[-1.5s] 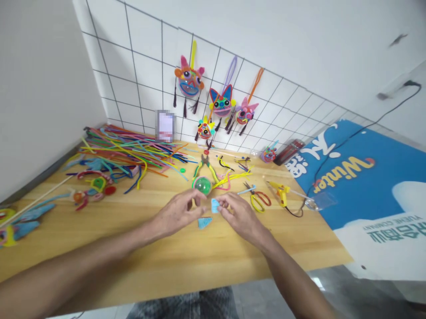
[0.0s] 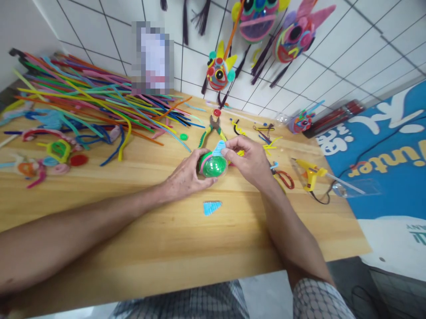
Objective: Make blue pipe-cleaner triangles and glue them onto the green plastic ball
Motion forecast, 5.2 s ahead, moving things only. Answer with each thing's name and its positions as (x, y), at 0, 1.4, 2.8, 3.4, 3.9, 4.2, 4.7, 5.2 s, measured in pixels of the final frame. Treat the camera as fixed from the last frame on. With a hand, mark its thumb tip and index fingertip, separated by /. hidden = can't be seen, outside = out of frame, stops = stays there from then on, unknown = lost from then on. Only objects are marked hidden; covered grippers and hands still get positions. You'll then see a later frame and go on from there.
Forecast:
green plastic ball with pink trim: (212, 165) (212, 166) (221, 165) (220, 168) (219, 167) (219, 166) (217, 169) (214, 170)
blue pipe-cleaner triangle: (220, 148) (217, 151) (210, 179) (205, 180) (204, 178) (211, 175) (217, 182) (215, 170)
left hand: (216, 180)/(211, 153) (215, 180)/(211, 155) (212, 181)/(214, 170) (213, 179)/(213, 178) (212, 179)/(213, 178) (211, 184)/(214, 167) (210, 184)/(212, 176) (208, 176)/(209, 170)
right hand: (223, 150)/(224, 153) (220, 153)/(222, 155) (216, 182)/(229, 155) (213, 185)/(224, 157) (212, 185)/(222, 158) (214, 184)/(227, 156) (215, 188)/(225, 161) (211, 182)/(220, 159)

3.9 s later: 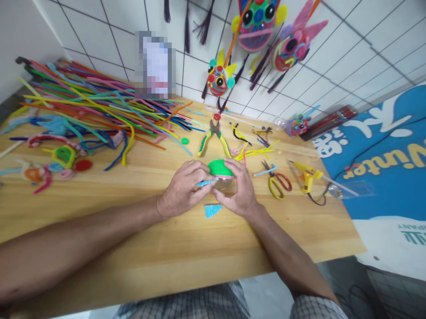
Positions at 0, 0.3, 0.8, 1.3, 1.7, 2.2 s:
blue pipe-cleaner triangle: (206, 183) (214, 179) (219, 186) (216, 174) (218, 170) (218, 169)
left hand: (214, 183)/(216, 182) (214, 188)/(216, 172) (213, 188)/(214, 181) (210, 180)/(211, 174) (211, 174)/(211, 172) (213, 175)/(213, 173)
right hand: (214, 188)/(224, 163) (216, 188)/(228, 162) (216, 192)/(226, 165) (212, 186)/(222, 163) (215, 184)/(226, 159) (224, 172)/(222, 170)

